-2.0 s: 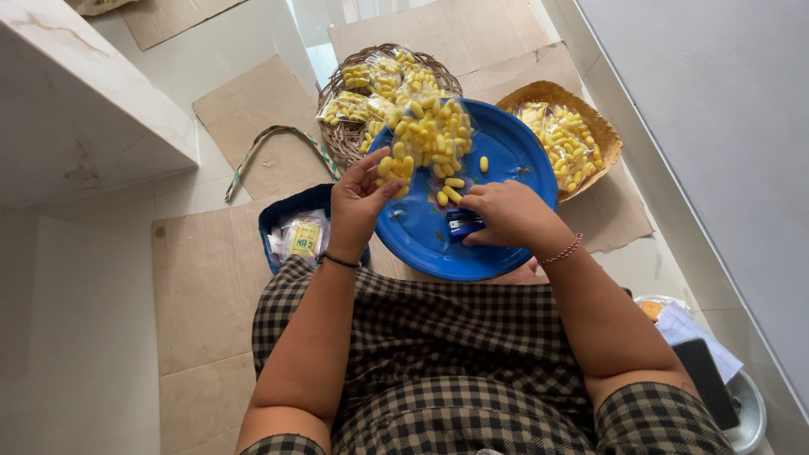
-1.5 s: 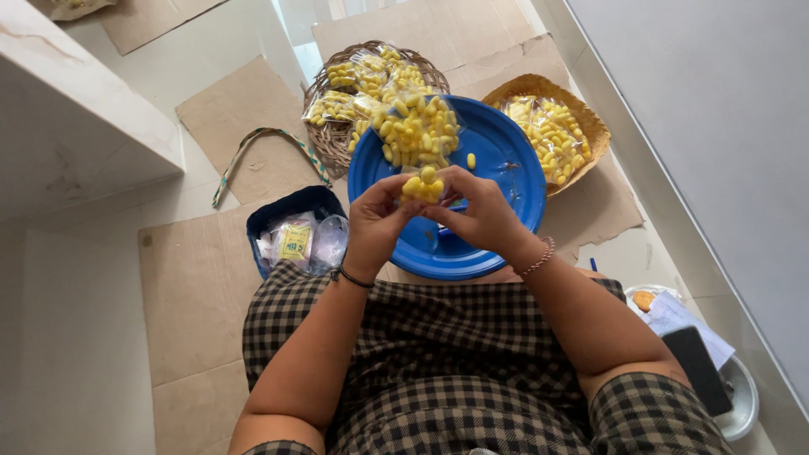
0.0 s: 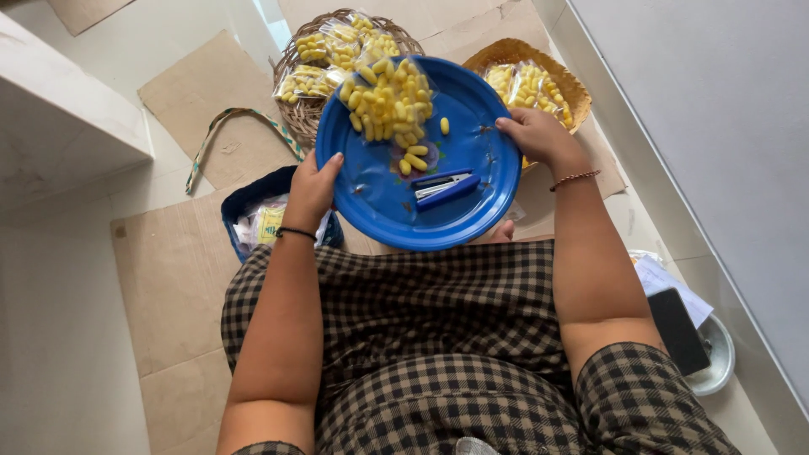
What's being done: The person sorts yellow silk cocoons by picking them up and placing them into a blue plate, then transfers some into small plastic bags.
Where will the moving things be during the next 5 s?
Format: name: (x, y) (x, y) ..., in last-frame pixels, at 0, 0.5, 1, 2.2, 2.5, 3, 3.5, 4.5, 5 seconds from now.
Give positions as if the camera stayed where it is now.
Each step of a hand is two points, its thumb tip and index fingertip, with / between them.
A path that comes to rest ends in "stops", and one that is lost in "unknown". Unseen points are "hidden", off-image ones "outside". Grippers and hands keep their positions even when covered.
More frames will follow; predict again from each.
blue plastic plate: (418, 153) (432, 126) (422, 151) (424, 167) stops
blue stapler: (445, 188) (445, 188) (445, 188) (445, 188) (445, 188) (445, 188) (445, 188) (443, 171) (432, 198)
small bag of yellow cocoons: hidden (432, 133) (432, 133) (387, 180) (387, 183) (384, 187) (382, 189) (367, 186) (391, 201)
left hand: (339, 151)/(338, 153) (336, 125)/(334, 120) (332, 153)/(334, 151) (426, 193)/(416, 166) (420, 189)/(414, 164) (415, 187)/(410, 163) (412, 182)/(413, 173) (398, 176)/(396, 167) (412, 195)/(412, 188)
right hand: (495, 117)/(499, 122) (519, 85)/(515, 71) (498, 117)/(497, 111) (419, 178)/(409, 181) (423, 185)/(407, 173) (420, 193)/(402, 184) (418, 186)/(411, 174) (447, 189)/(440, 156) (432, 219)/(428, 180)

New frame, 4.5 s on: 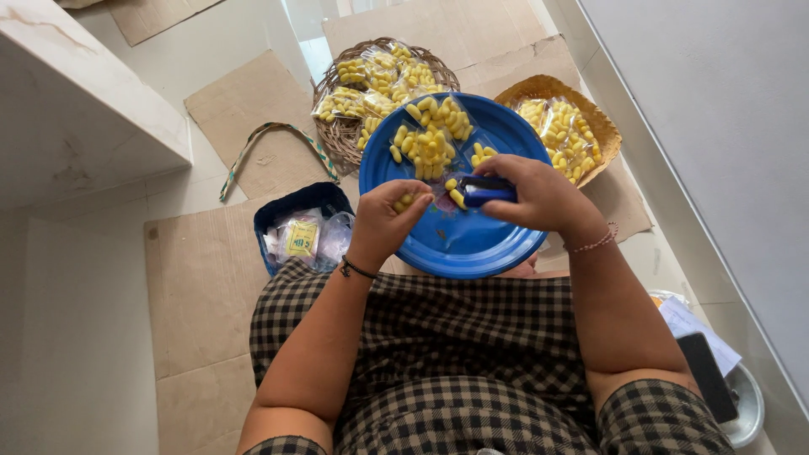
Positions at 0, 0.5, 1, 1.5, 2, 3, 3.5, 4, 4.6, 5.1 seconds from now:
blue stapler: (489, 191) (477, 216) (476, 219) (473, 219) (472, 220) (472, 217) (473, 217) (469, 220) (471, 209) (455, 229)
small bag of yellow cocoons: (407, 201) (429, 217) (431, 218) (427, 219) (429, 218) (423, 215) (425, 216) (428, 223) (428, 211) (408, 181)
left hand: (431, 193)/(430, 184) (444, 212)/(444, 206) (446, 224)/(447, 206) (444, 217)/(444, 205) (451, 228)/(446, 205) (442, 210)/(443, 200) (442, 214)/(445, 202) (448, 233)/(447, 205) (437, 221)/(444, 194) (419, 191)/(401, 161)
right hand: (481, 209)/(473, 176) (462, 238)/(461, 199) (461, 233)/(462, 205) (459, 234)/(462, 205) (458, 233)/(459, 203) (457, 233)/(463, 195) (457, 232)/(464, 202) (455, 237)/(461, 208) (453, 227)/(462, 196) (450, 250)/(452, 214)

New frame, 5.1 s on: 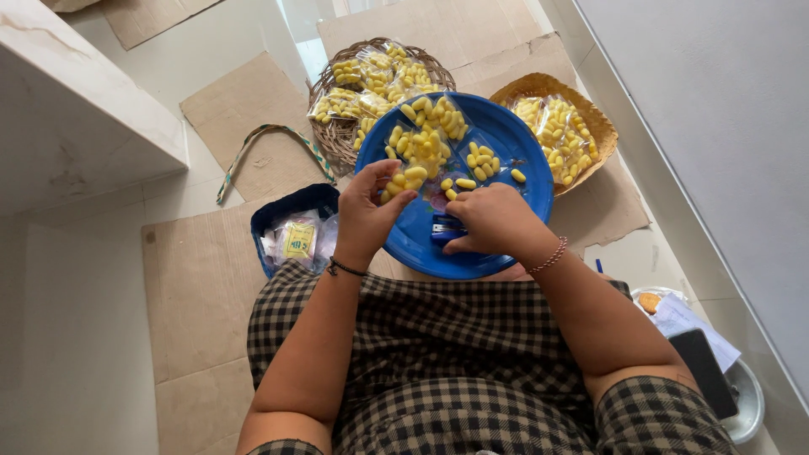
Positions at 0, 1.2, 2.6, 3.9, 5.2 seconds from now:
small bag of yellow cocoons: (483, 161) (483, 161) (480, 172) (417, 206) (422, 206)
left hand: (415, 192)/(397, 162) (422, 191)/(415, 168) (398, 191)/(395, 174) (434, 207)/(434, 187) (443, 209)/(438, 188)
right hand: (447, 250)/(449, 214) (429, 201)/(439, 190) (473, 155)/(475, 156) (441, 204)/(430, 201) (444, 196)/(443, 196)

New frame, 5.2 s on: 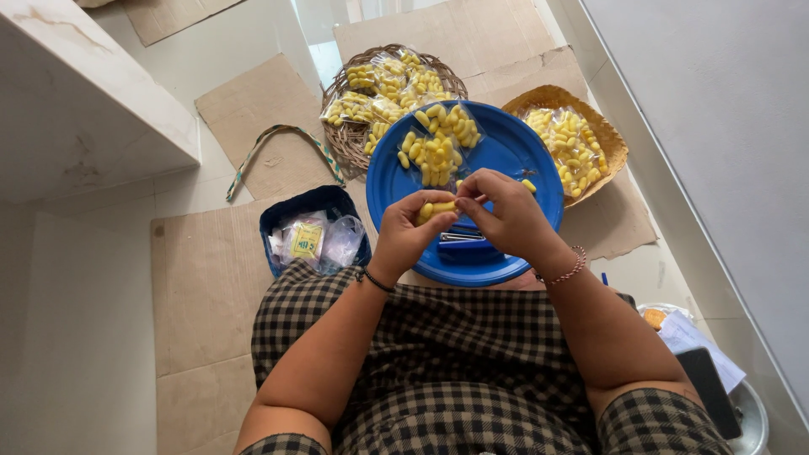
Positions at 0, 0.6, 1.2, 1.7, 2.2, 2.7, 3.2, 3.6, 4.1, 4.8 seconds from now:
blue stapler: (469, 241) (465, 240) (477, 216) (473, 220) (470, 221) (469, 219) (462, 224) (460, 221) (471, 218) (465, 221)
small bag of yellow cocoons: (436, 210) (411, 204) (425, 210) (432, 219) (428, 217) (429, 214) (423, 224) (422, 220) (418, 211) (428, 214)
left hand: (458, 213)/(454, 193) (436, 198)/(433, 187) (439, 207)/(440, 197) (441, 216)/(446, 205) (441, 221)/(446, 202) (449, 232)/(447, 198) (447, 234)/(446, 210) (443, 229)/(444, 208) (435, 214)/(435, 203) (439, 234)/(447, 195)
right hand: (459, 201)/(459, 200) (470, 266)/(463, 222) (465, 237)/(466, 192) (466, 233)/(467, 204) (464, 233)/(464, 210) (460, 231)/(464, 209) (455, 236)/(458, 215) (451, 230)/(457, 211) (457, 236)/(464, 199) (459, 236)/(459, 209)

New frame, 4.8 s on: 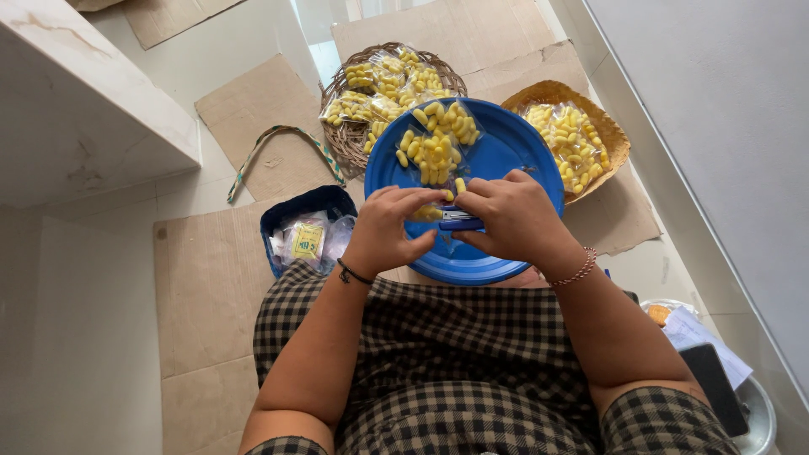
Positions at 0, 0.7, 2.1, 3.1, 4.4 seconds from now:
small bag of yellow cocoons: (426, 212) (425, 215) (433, 194) (468, 161) hidden
left hand: (438, 232)/(446, 193) (439, 232)/(443, 202) (455, 215)/(431, 186) (436, 199)/(424, 163) (375, 168)/(380, 162)
right hand: (458, 234)/(458, 206) (451, 234)/(459, 210) (428, 218)/(434, 188) (480, 164)/(486, 152) (593, 112)/(592, 106)

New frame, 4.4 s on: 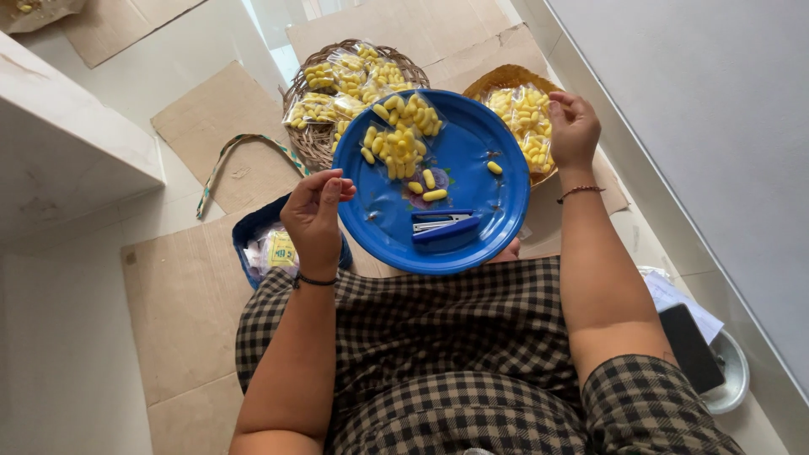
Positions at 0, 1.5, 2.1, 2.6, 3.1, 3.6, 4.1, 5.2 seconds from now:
small bag of yellow cocoons: (401, 154) (389, 198) (392, 204) (384, 193) (393, 212) (397, 209) (397, 211) (401, 214)
left hand: (335, 180)/(339, 173) (403, 196)/(400, 183) (404, 201)/(403, 195) (387, 187)/(379, 172) (395, 193)/(392, 186) (405, 193)/(403, 182) (400, 190)/(400, 186) (416, 206)/(411, 196)
right hand: (552, 101)/(550, 95) (412, 195)/(403, 188) (421, 183)/(435, 187) (409, 202)/(406, 188) (403, 194)/(407, 208) (410, 188)/(411, 189) (406, 192)/(407, 193) (414, 196)/(419, 196)

